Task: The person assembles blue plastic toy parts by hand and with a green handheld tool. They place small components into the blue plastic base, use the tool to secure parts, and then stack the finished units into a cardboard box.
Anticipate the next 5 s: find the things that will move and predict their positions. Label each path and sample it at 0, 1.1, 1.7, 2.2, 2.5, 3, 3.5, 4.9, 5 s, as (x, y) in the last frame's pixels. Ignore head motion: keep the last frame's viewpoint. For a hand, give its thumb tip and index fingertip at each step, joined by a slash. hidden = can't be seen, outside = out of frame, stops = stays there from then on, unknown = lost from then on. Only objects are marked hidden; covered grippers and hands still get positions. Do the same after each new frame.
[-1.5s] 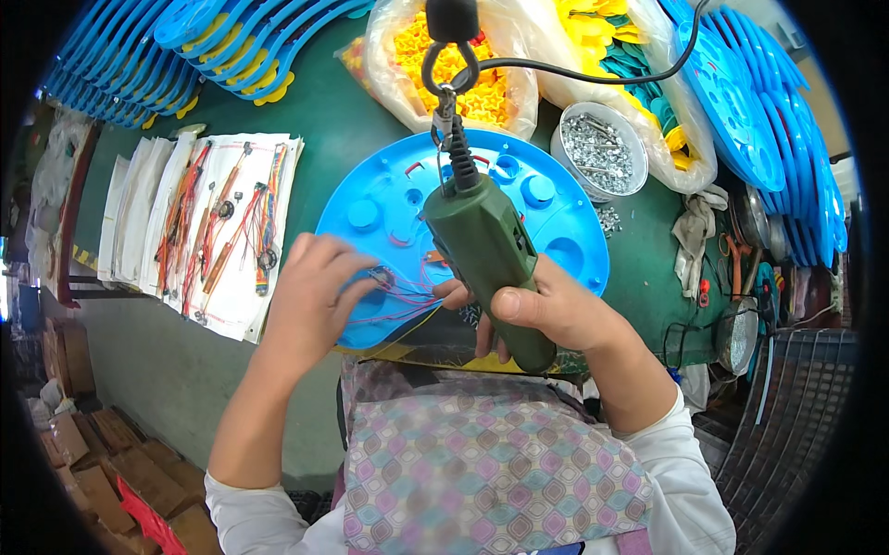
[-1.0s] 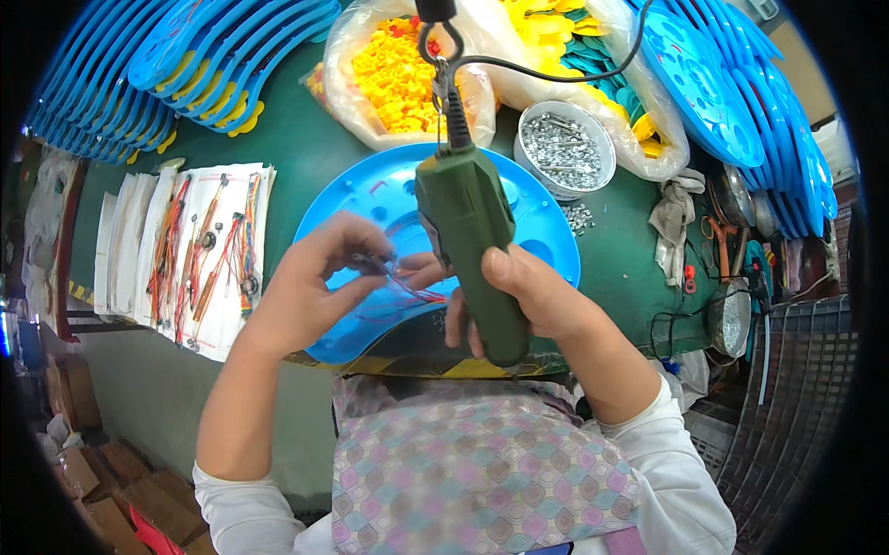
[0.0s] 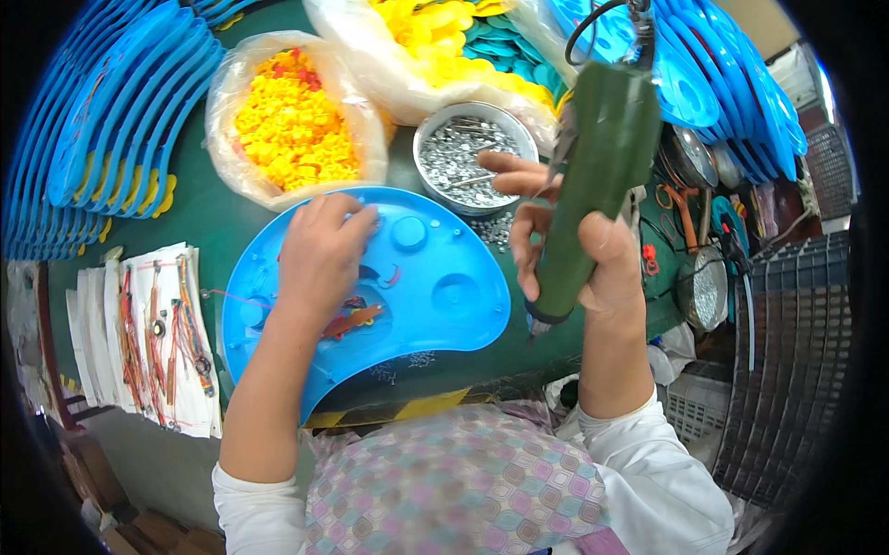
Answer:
green electric screwdriver: (594, 187) (661, 243) (626, 286) (594, 281) (575, 293) (587, 309) (321, 395) (251, 370) (241, 359)
left hand: (366, 232)/(371, 215) (463, 292)/(463, 263) (453, 316)/(447, 295) (407, 325)/(420, 302) (417, 319)/(424, 299) (401, 339)/(415, 311) (300, 377)/(292, 352) (275, 378)/(245, 351) (275, 377)/(244, 350)
right hand: (611, 214)/(499, 176) (722, 292)/(637, 164) (679, 362)/(556, 217) (609, 335)/(510, 223) (564, 368)/(468, 248) (700, 364)/(538, 213) (458, 504)/(243, 314) (242, 442)/(226, 347) (229, 436)/(220, 355)

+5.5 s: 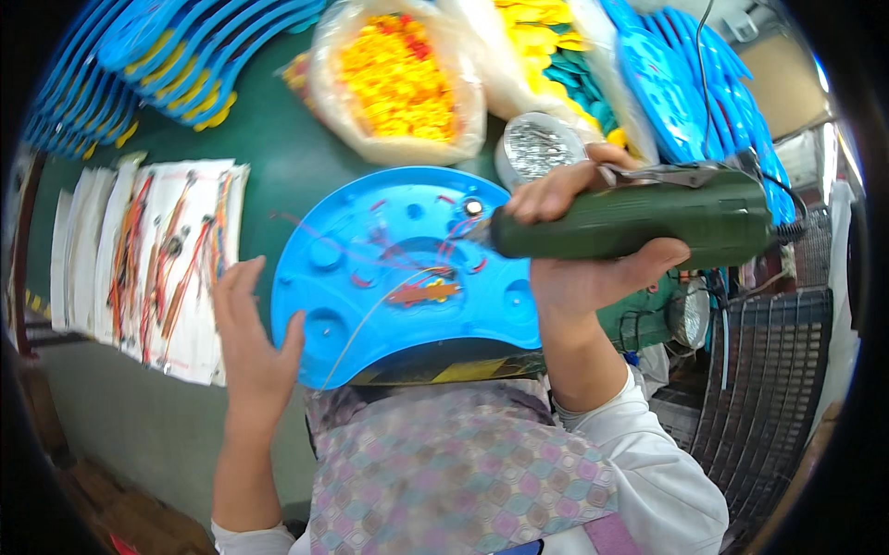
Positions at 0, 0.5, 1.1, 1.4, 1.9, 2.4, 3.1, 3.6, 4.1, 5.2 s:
green electric screwdriver: (628, 222) (664, 183) (679, 201) (670, 195) (672, 189) (662, 193) (644, 184) (633, 179) (621, 136) (617, 167)
left hand: (295, 314)/(260, 260) (513, 169)/(521, 159) (535, 147)/(533, 145) (532, 154)/(528, 149) (527, 193)/(531, 183) (484, 210)/(499, 189) (455, 223)/(457, 206) (461, 228)/(456, 215) (459, 231)/(458, 218) (445, 234)/(448, 200)
right hand: (697, 271)/(595, 134) (683, 193)/(630, 138) (708, 223)/(655, 162) (696, 211)/(637, 156) (695, 209)/(639, 140) (710, 242)/(643, 139) (701, 233)/(606, 127) (666, 203)/(571, 135) (645, 147)/(543, 119) (669, 203)/(541, 121)

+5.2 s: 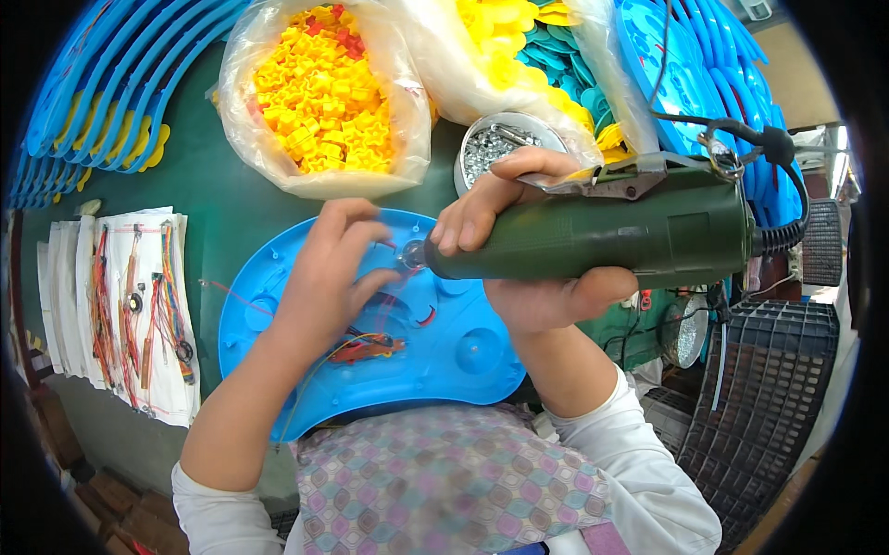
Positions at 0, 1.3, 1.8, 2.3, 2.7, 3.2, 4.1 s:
green electric screwdriver: (590, 233) (576, 238) (587, 252) (574, 228) (572, 231) (545, 233) hidden
left hand: (390, 274)/(386, 239) (394, 269)/(389, 254) (392, 269)/(392, 252) (392, 268)/(391, 251) (393, 266)/(389, 252) (396, 265)/(393, 244) (361, 258)/(361, 249)
right hand: (659, 303)/(486, 149) (623, 321)/(458, 175) (646, 309)/(513, 170) (634, 290)/(482, 155) (639, 288)/(485, 154) (621, 279)/(489, 165) unknown

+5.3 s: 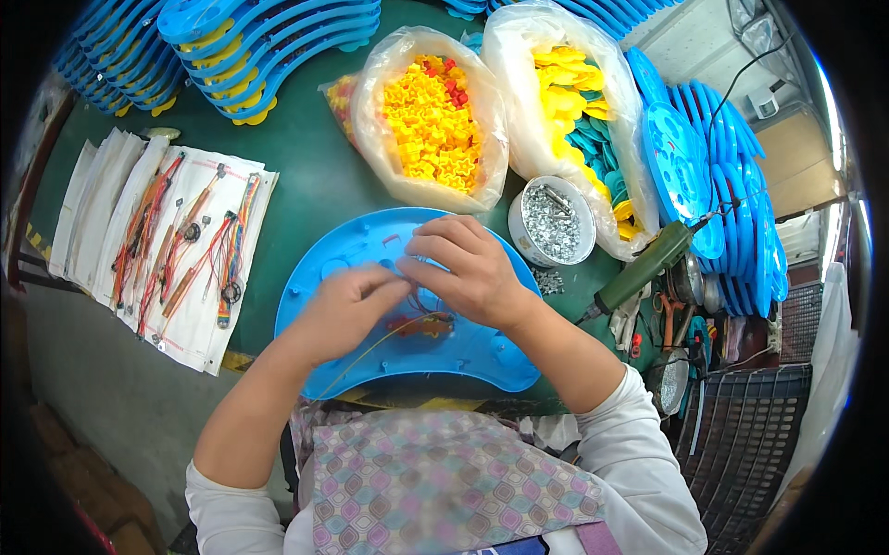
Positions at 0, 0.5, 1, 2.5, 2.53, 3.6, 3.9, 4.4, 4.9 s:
blue plastic toy base: (410, 298) (410, 298) (410, 298) (410, 298) (410, 298) (335, 106) outside outside outside
wire harness with circuit board and speaker: (420, 311) (416, 310) (421, 309) (422, 311) (422, 312) (307, 132) outside outside outside
yellow plastic flower: hidden hidden hidden hidden hidden hidden hidden (574, 89) (324, 278)
left hand: (402, 285)/(409, 284) (377, 290)/(370, 260) (386, 291)/(382, 271) (412, 278)/(419, 256) (412, 278)/(419, 255) (143, 199)/(130, 169) (140, 16)/(139, 10) (246, 58)/outside (303, 295)/(319, 261)
right hand: (422, 279)/(405, 260) (402, 268)/(395, 260) (422, 257)/(420, 248) (453, 275)/(456, 265) (454, 276)/(457, 268) (585, 152)/(591, 140) (568, 129)/(582, 128) (585, 116)/(594, 103) (576, 143)/(574, 143)

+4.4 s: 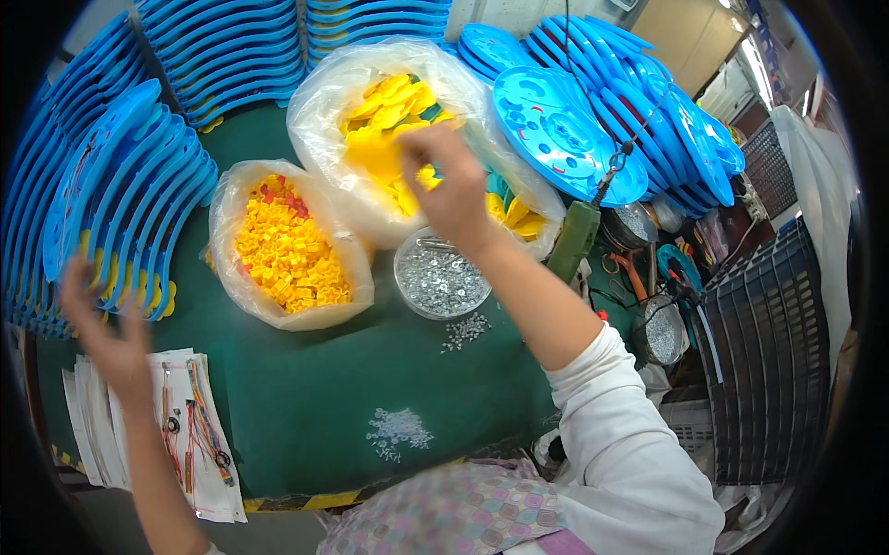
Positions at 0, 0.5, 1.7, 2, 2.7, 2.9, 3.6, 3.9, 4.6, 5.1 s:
yellow plastic flower: (375, 150) (278, 422) (284, 456) (286, 451) (277, 451) (277, 451) (277, 451) hidden hidden hidden
teal plastic flower: hidden hidden (435, 294) (454, 398) (458, 401) (458, 401) (458, 401) (458, 401) (458, 401) hidden
blue plastic toy base: (563, 132) (563, 132) (563, 132) (563, 132) (529, 50) (510, 71) (348, 318) (346, 336) (356, 373) (375, 391)
left hand: (121, 299)/(80, 260) (273, 439)/(267, 411) (300, 471)/(273, 443) (309, 466)/(284, 440) (356, 460)/(339, 437) (364, 439)/(336, 417) (301, 455)/(281, 410) (295, 454)/(273, 413) (266, 457)/(246, 433) (286, 464)/(259, 443)
right hand: (407, 164)/(405, 148) (448, 164)/(448, 164) (460, 297)/(439, 282) (470, 417)/(449, 405) (514, 88)/(532, 79) (547, 36)/(559, 28) (496, 194)/(504, 130) (502, 277)/(478, 243) (448, 359)/(437, 324) (464, 386)/(463, 356)

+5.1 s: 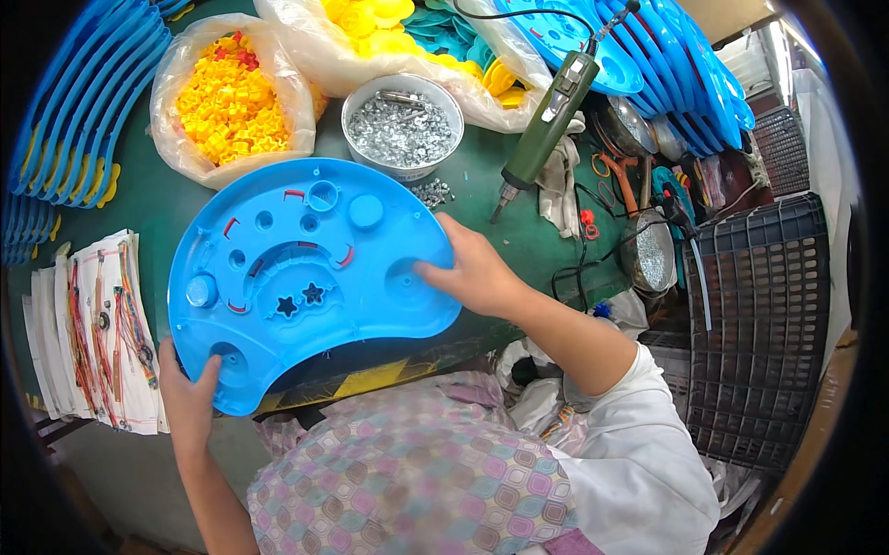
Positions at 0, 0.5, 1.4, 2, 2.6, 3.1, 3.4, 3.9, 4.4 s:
blue plastic toy base: (306, 266) (295, 267) (294, 263) (292, 261) (289, 265) (287, 275) stops
left hand: (211, 362)/(186, 338) (215, 350)/(187, 335) (218, 343)/(191, 333) (222, 342)/(188, 329) (244, 337)/(221, 316) (228, 266)/(242, 253) (230, 268)/(241, 256) (220, 270)/(245, 250) (234, 257)/(246, 259)
right hand: (414, 270)/(417, 234) (427, 260)/(427, 219) (424, 257)/(424, 212) (424, 255)/(423, 195) (389, 258)/(371, 182) (319, 355)/(275, 273) (328, 358)/(270, 293) (330, 358)/(269, 302) (330, 368)/(273, 317)

